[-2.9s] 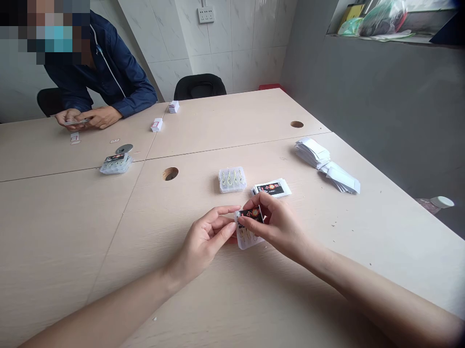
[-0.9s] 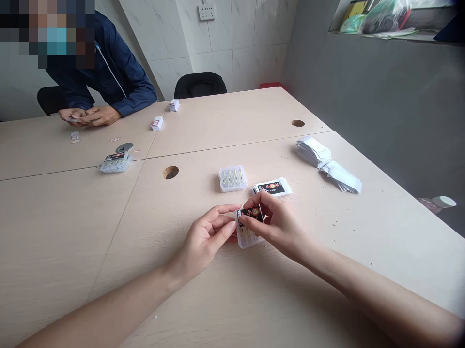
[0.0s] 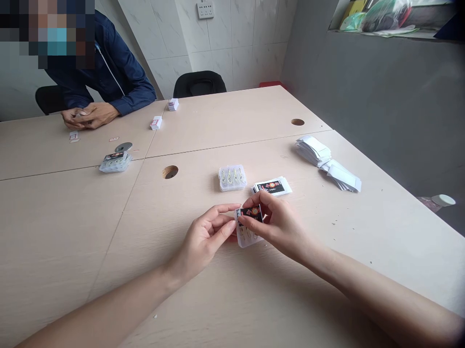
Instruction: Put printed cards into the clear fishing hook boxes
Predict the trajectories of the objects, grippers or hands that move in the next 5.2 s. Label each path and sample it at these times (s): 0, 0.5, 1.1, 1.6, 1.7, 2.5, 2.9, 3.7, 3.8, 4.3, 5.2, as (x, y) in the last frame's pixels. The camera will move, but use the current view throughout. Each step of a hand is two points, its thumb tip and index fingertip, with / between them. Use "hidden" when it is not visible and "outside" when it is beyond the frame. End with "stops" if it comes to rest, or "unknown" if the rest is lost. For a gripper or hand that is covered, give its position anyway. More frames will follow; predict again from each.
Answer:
right hand: (243, 217)/(247, 213) (243, 217)/(246, 213) (244, 217)/(246, 213) (244, 218)/(245, 214) (244, 218)/(245, 215) (249, 219)/(245, 216) (249, 220)/(245, 216) (247, 220)/(245, 217) (248, 219)/(245, 215) (249, 216)/(249, 222) (251, 219)/(258, 220)

